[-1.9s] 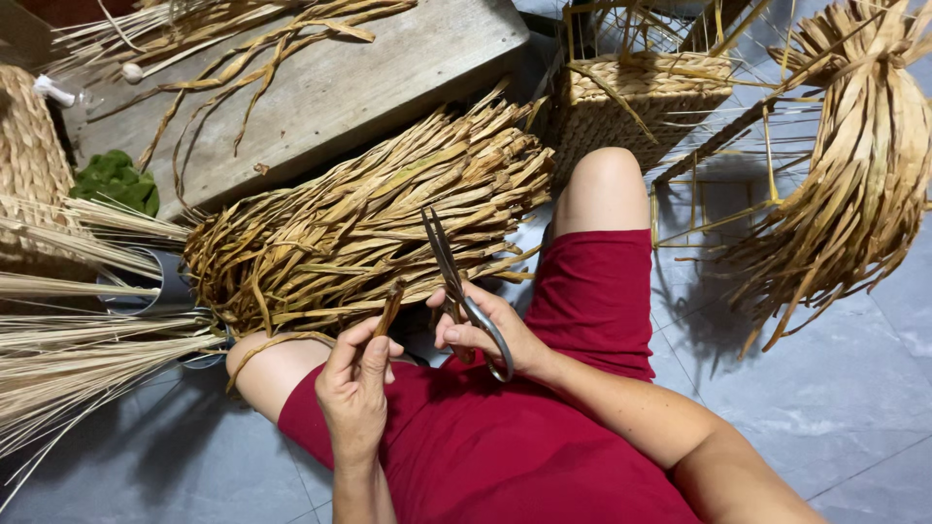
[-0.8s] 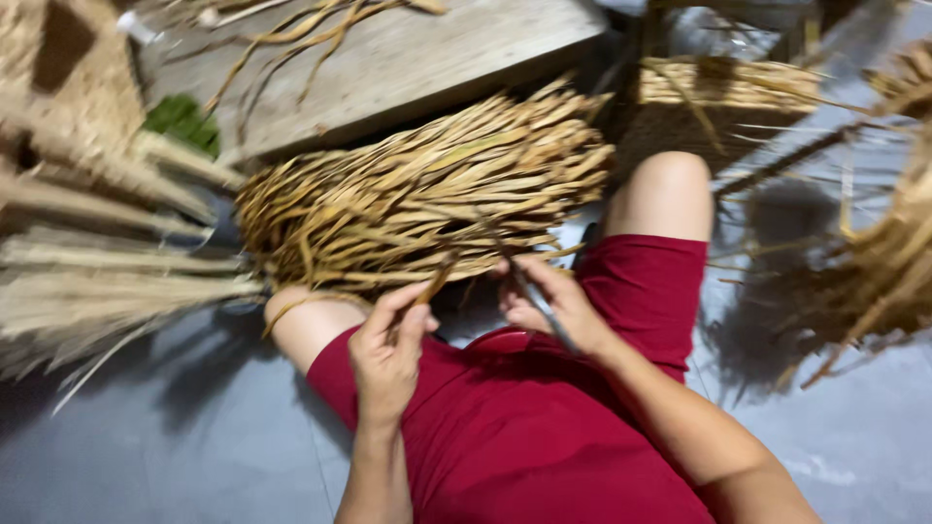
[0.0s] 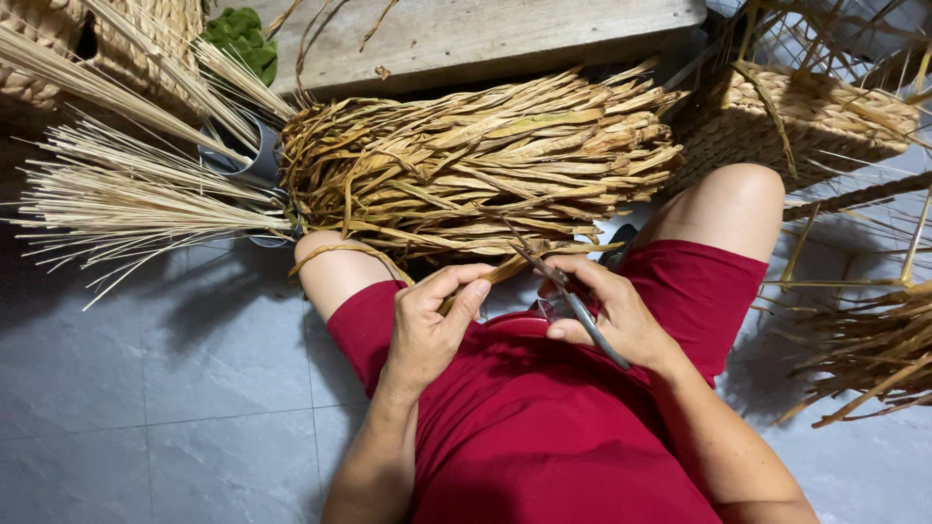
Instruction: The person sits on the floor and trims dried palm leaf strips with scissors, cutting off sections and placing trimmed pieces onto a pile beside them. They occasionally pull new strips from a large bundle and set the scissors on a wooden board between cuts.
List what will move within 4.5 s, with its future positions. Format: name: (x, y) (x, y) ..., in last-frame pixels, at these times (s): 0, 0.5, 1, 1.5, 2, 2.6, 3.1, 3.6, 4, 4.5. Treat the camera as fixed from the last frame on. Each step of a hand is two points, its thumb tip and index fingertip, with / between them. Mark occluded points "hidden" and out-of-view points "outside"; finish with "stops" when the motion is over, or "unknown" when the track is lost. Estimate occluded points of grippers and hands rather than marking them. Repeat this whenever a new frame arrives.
metal scissors: (558, 279) (548, 289) (610, 268) (751, 205) (483, 337) (529, 249) (566, 248) (569, 258) (581, 270) (578, 253)
long twisted dried leaf strip: (390, 265) (393, 267) (418, 285) (411, 227) (209, 245) (239, 339) (242, 379) (237, 398) (299, 383) (527, 340)
left hand: (484, 284)/(489, 269) (474, 285)/(479, 273) (536, 307)/(538, 292) (402, 247)/(413, 236) (99, 260)/(107, 233) (111, 332)/(115, 319) (92, 373)/(100, 350) (79, 402)/(77, 380) (239, 371)/(264, 348) (512, 357)/(513, 339)
right hand: (549, 333)/(549, 265) (536, 332)/(542, 292) (565, 296)/(581, 249) (704, 234)/(716, 192) (510, 376)/(458, 337) (521, 277)/(508, 239) (545, 282)/(555, 235) (551, 293)/(553, 251) (556, 288)/(559, 254) (530, 293)/(542, 250)

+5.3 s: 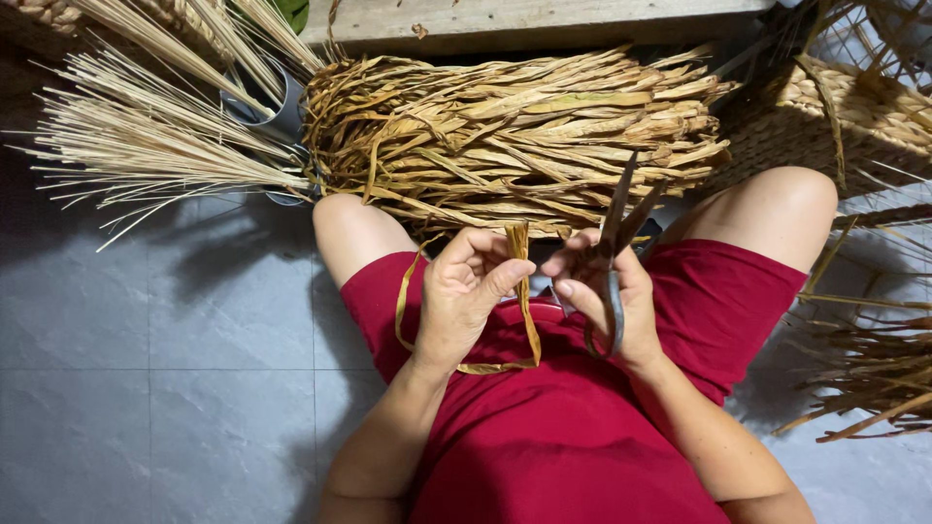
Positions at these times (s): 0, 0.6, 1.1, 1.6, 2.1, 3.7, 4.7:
metal scissors: (609, 256) (613, 233) (617, 231) (622, 258) (622, 259) (570, 292) outside
long twisted dried leaf strip: (517, 364) (527, 361) (526, 355) (534, 353) (535, 355) (527, 360) hidden
left hand: (521, 268)/(513, 253) (535, 296)/(527, 283) (533, 288)/(520, 272) (523, 291)/(522, 271) (519, 296)/(523, 281) (532, 285)/(524, 252) (398, 18)/outside
right hand: (562, 285)/(575, 242) (554, 279)/(571, 224) (556, 284)/(576, 226) (550, 289)/(575, 245) (550, 294)/(578, 243) (544, 313)/(553, 267) outside

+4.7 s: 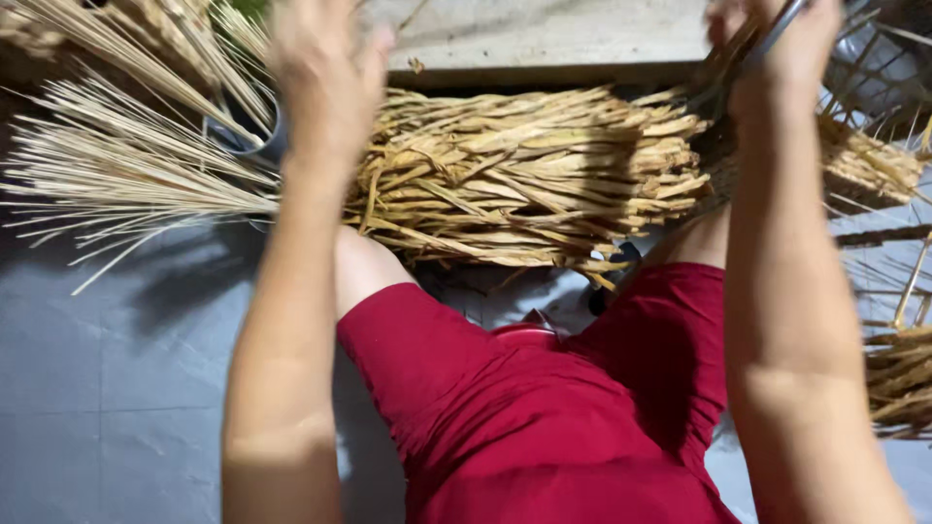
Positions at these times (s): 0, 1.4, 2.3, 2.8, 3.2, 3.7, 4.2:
metal scissors: (746, 51) (597, 240) (597, 294) (589, 276) (504, 305) (512, 351) (528, 334)
thin dried leaf strip: hidden hidden (529, 246) (517, 282) (486, 306) (449, 336) (469, 292)
left hand: (384, 51)/(357, 21) (580, 244)/(585, 235) (517, 264)/(520, 254) (530, 283)/(531, 272) (470, 334)/(483, 333) (433, 269)/(439, 260) (490, 285)/(473, 279)
right hand: outside (559, 268)/(573, 229) (572, 323)/(570, 264) (569, 310)/(567, 273) (504, 336)/(494, 298) (520, 342)/(515, 314) (522, 346)/(524, 306)

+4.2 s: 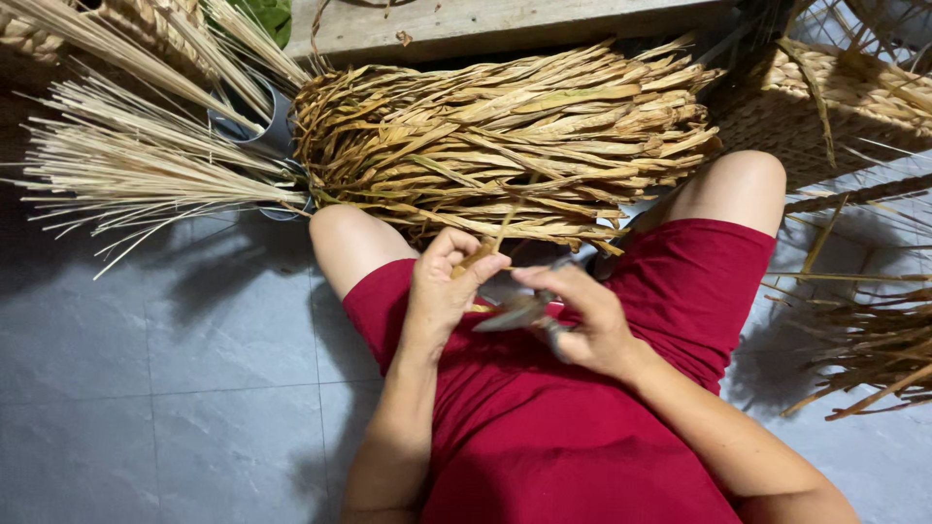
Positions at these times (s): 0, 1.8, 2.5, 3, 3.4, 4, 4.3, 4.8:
metal scissors: (536, 307) (555, 279) (551, 279) (549, 270) (550, 267) (572, 254) (579, 251) (567, 268)
golden dried leaf strip: hidden hidden (509, 114) (445, 56) (465, 114) (492, 192) (512, 233) (529, 246)
right hand: (531, 320)/(530, 279) (541, 298)/(541, 284) (536, 298)/(536, 282) (537, 291)/(540, 275) (538, 287)/(541, 271) (555, 281)/(559, 250) (554, 289)/(563, 231) (541, 294)/(549, 241)

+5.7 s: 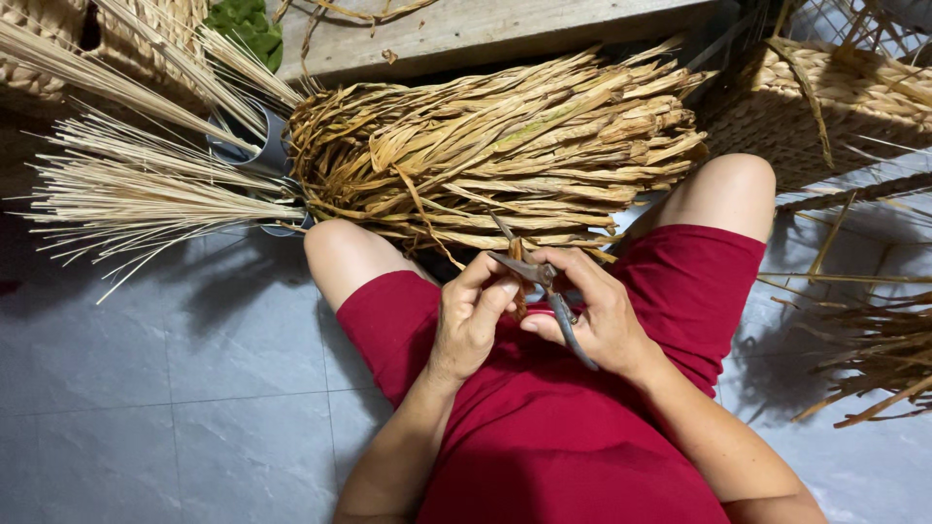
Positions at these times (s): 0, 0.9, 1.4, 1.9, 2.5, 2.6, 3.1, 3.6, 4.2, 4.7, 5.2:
metal scissors: (545, 277) (543, 281) (550, 283) (518, 280) (509, 351) (497, 358) (578, 280) (543, 307) (591, 265) (581, 267) (579, 268)
golden dried leaf strip: (518, 285) (522, 285) (526, 293) (398, 341) (432, 421) (459, 411) (438, 381) (425, 404) (424, 376) (465, 280) (455, 279)
pale dried leaf strip: hidden hidden hidden (404, 185) (471, 177) (471, 177) (471, 177) (471, 177) (471, 177) (505, 132) (507, 146)
left hand: (509, 280)/(523, 277) (518, 278)/(525, 294) (520, 288)/(526, 300) (244, 378)/(285, 375) (427, 246)/(451, 237) (458, 242)/(480, 230) (444, 268)/(461, 247) (480, 315)/(495, 310) (463, 239)/(468, 216) (513, 134)/(500, 127) (498, 158)/(498, 152)
right hand: (525, 326)/(539, 256) (526, 321)/(532, 282) (528, 326)/(534, 279) (523, 298)/(515, 265) (507, 346)/(499, 319) (500, 356)/(489, 331) (552, 323)/(544, 271) (543, 349)/(529, 312) (579, 287)/(568, 271) (568, 287)/(562, 272) (566, 287)/(560, 271)

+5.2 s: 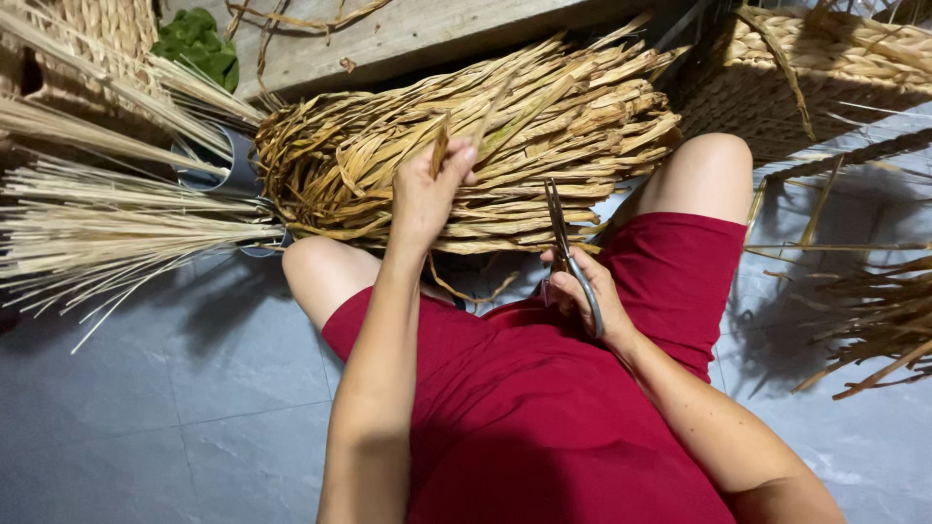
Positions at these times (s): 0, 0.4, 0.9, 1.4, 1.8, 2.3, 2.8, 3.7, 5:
metal scissors: (565, 255) (571, 250) (572, 248) (557, 233) (529, 272) (563, 262) (583, 260) (558, 254) (610, 267)
golden dried leaf strip: (440, 279) (374, 257) (311, 270) (346, 264) (395, 275) (453, 284) (432, 265) (460, 304) (417, 288)
pale dried leaf strip: (473, 143) (301, 192) (234, 208) (369, 233) (413, 248) (479, 268) (470, 262) (486, 273) (490, 290)
left hand: (470, 154)/(471, 147) (309, 161)/(318, 151) (229, 195)/(247, 190) (387, 228)/(389, 226) (428, 243)/(436, 222) (486, 274)/(489, 260) (470, 249)/(485, 259) (463, 239)/(463, 244) (437, 254)/(459, 251)
right hand: (554, 275)/(547, 259) (559, 271)/(552, 254) (560, 271)/(554, 252) (516, 282)/(525, 224) (510, 304)/(505, 257) (552, 312)/(545, 255) (557, 300)/(560, 253) (540, 308)/(532, 272) (571, 336)/(566, 284)

